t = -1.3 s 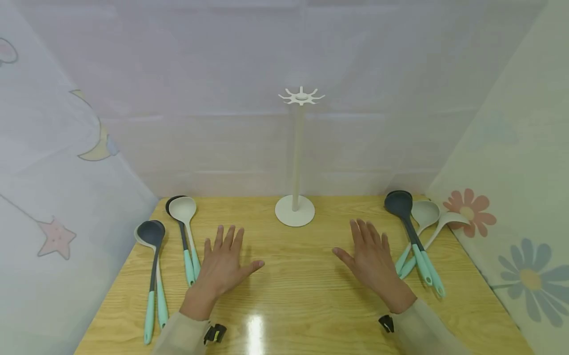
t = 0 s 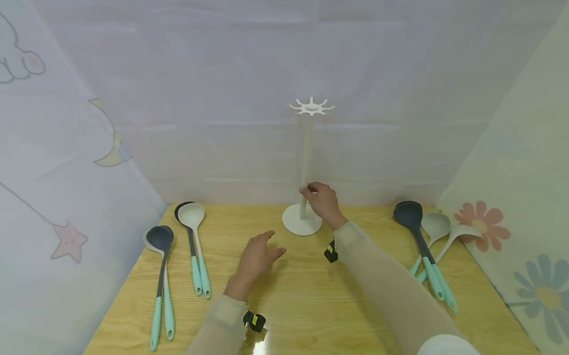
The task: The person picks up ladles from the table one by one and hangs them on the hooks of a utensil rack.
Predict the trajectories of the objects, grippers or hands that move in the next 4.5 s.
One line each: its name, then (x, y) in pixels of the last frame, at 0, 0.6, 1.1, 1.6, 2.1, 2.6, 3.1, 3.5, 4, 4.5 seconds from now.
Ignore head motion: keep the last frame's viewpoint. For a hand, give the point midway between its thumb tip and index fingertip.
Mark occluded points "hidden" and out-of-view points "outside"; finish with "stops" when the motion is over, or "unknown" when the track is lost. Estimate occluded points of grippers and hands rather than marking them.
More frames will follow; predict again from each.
white utensil rack: (307, 168) (307, 169) (306, 179) (306, 190) (310, 201) (314, 209) stops
left hand: (285, 242) (290, 245) (290, 246) (292, 249) (295, 260) (298, 269) (297, 270) (300, 265) (315, 242) (321, 238)
right hand: (309, 189) (307, 195) (306, 207) (306, 219) (309, 233) (311, 240) (311, 239) (312, 242) (336, 241) (375, 240)

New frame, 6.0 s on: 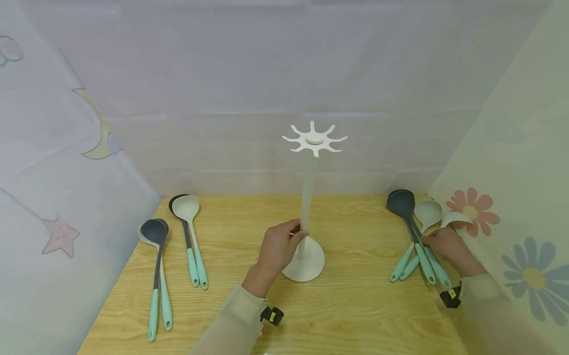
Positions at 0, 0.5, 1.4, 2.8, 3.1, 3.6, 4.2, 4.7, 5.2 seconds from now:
dark ladle with mint handle: (420, 239) (408, 232) (368, 217) (346, 213) (345, 213) (340, 212) (332, 212) (329, 210) (327, 210)
left hand: (313, 230) (313, 230) (313, 230) (313, 231) (313, 231) (313, 230) (313, 230) (315, 227) (318, 204)
right hand: (434, 244) (413, 229) (372, 220) (347, 212) (346, 211) (340, 211) (331, 208) stops

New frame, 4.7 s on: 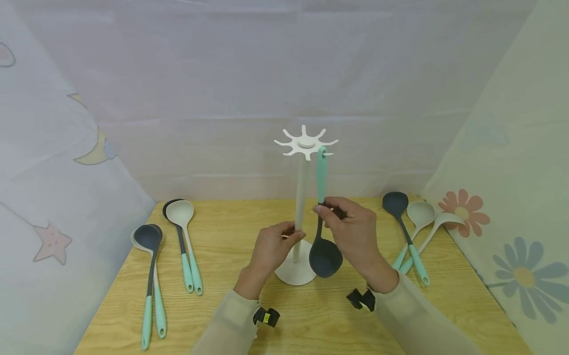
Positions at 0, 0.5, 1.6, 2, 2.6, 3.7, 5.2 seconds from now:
dark ladle with mint handle: (321, 212) (319, 213) (315, 212) (306, 213) stops
dark spatula with mint handle: (408, 239) (408, 239) (408, 239) (408, 239) (408, 238) (402, 231) (372, 208)
left hand: (309, 229) (312, 207) (312, 203) (312, 202) (308, 202) (305, 201) (292, 183)
right hand: (321, 208) (321, 208) (325, 207) (359, 210) (412, 237) (407, 232) (376, 204)

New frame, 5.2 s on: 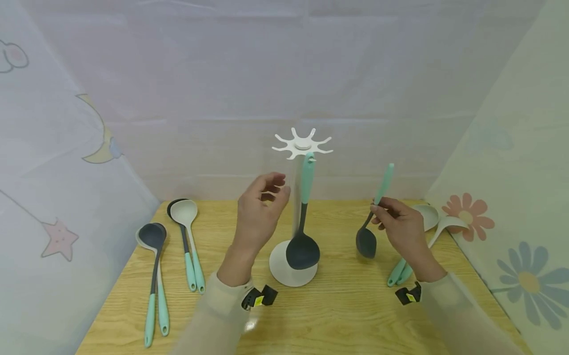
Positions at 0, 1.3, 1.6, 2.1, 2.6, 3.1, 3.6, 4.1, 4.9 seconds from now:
dark spatula with mint handle: (373, 209) (340, 210) (336, 207) (327, 203) (318, 202) stops
left hand: (294, 183) (300, 158) stops
right hand: (378, 205) (340, 202) (337, 200) (327, 196) (320, 196) (327, 202) (365, 215) (412, 248) (415, 252)

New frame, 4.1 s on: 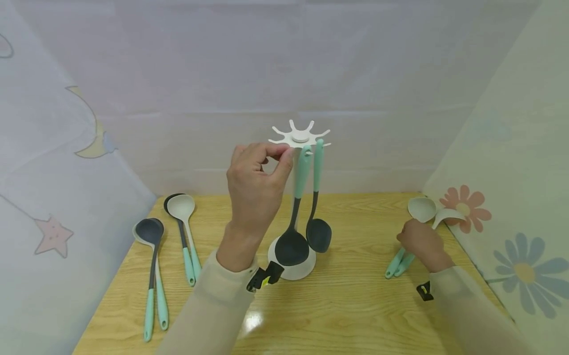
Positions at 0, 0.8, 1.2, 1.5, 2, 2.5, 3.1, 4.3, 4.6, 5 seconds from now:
white spatula with mint handle: (412, 234) (409, 239) (399, 233) (390, 227) (371, 221) (359, 201) (344, 179) (328, 183) (328, 184) (324, 186)
right hand: (409, 242) (413, 245) (398, 238) (383, 227) (369, 218) (358, 196) (343, 177) (329, 180) stops

